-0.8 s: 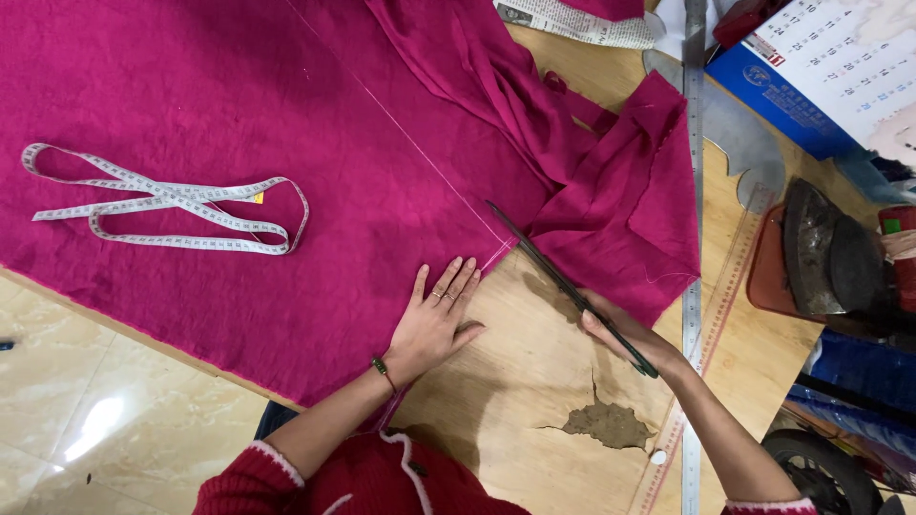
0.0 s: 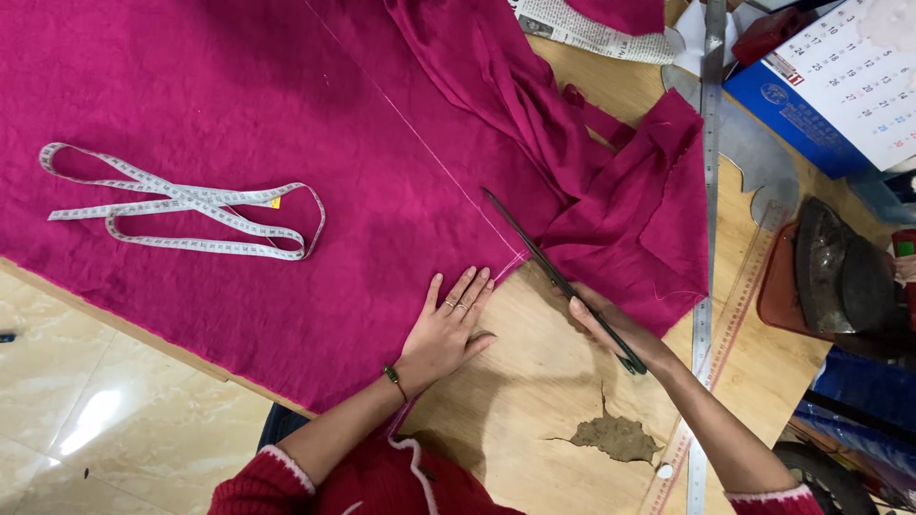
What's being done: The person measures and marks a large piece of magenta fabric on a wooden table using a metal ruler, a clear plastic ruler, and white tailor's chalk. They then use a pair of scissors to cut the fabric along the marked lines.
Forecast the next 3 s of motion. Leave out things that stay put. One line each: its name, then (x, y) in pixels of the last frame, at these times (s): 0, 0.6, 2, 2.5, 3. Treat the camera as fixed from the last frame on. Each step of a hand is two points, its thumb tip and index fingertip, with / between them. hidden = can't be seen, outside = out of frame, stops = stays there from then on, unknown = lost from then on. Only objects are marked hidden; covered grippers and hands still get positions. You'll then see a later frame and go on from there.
black tailor's scissors: (564, 283) (549, 263) (516, 211) (496, 182) (470, 167)
right hand: (570, 297)/(553, 300) (551, 278)/(542, 278) (516, 222)/(517, 222) (491, 188)/(497, 198) (466, 177)/(470, 196)

